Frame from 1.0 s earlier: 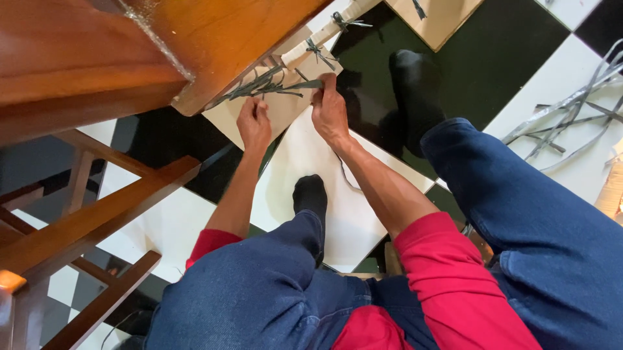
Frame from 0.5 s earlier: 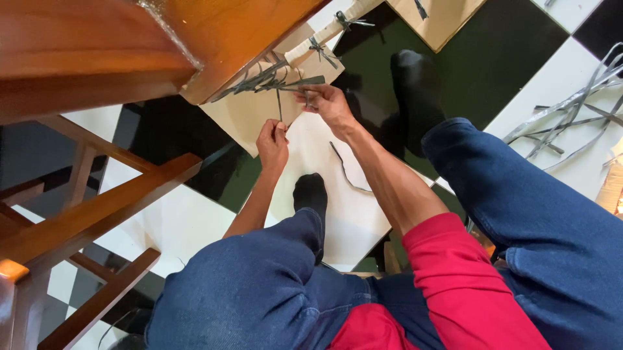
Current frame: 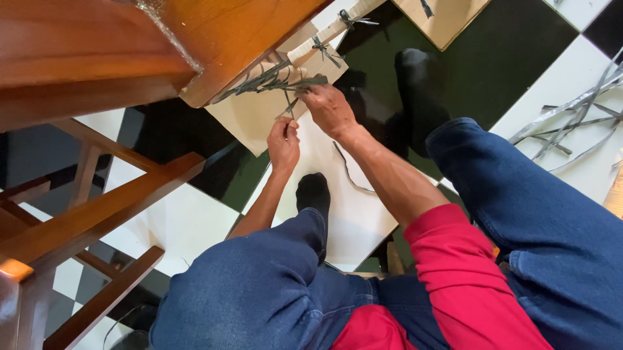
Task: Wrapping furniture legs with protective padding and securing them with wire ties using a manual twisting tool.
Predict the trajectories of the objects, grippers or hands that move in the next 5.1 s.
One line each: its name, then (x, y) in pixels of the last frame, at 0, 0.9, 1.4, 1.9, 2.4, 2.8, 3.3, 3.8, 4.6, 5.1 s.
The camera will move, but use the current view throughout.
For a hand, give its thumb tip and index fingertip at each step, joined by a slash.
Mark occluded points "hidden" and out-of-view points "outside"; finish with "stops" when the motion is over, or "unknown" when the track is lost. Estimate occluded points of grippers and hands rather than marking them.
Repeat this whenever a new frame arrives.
dark gray plastic tie strip: (290, 105) (295, 107) (299, 101) (296, 95) (300, 93) (298, 90) (294, 91) (293, 95) stops
left hand: (291, 123)/(297, 128) (286, 110)/(288, 99) (294, 115)/(297, 109) (294, 97)/(288, 98) (304, 97)/(301, 97) (288, 89)/(284, 93) (275, 85)/(273, 85) (271, 88)/(270, 86) (287, 88)/(286, 91) (297, 91)/(291, 84)
right hand: (306, 94)/(299, 95) (301, 101)/(295, 102) (302, 94)/(301, 95) (316, 89)/(309, 98) (304, 89)/(305, 90) (308, 89)/(311, 94) (317, 71)/(320, 82) (298, 81)/(298, 82) (304, 82)/(305, 88) (298, 98)/(294, 102)

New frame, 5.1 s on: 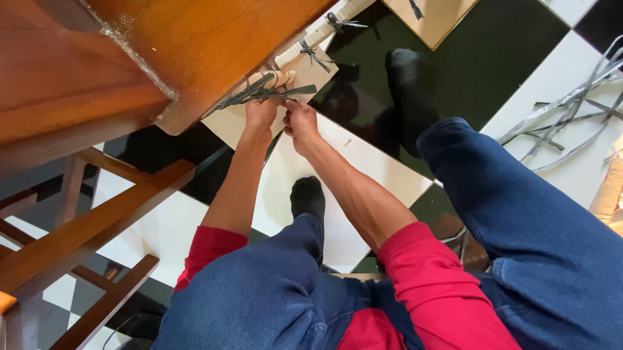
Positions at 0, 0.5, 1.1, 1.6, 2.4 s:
left hand: (288, 93)/(282, 85) (283, 90)/(280, 91) (282, 93)/(278, 93) (281, 96)/(276, 99) (271, 95)/(273, 110)
right hand: (289, 101)/(285, 105) (295, 94)/(289, 101) (291, 84)/(292, 92) (287, 85)/(289, 94) (291, 81)/(293, 93)

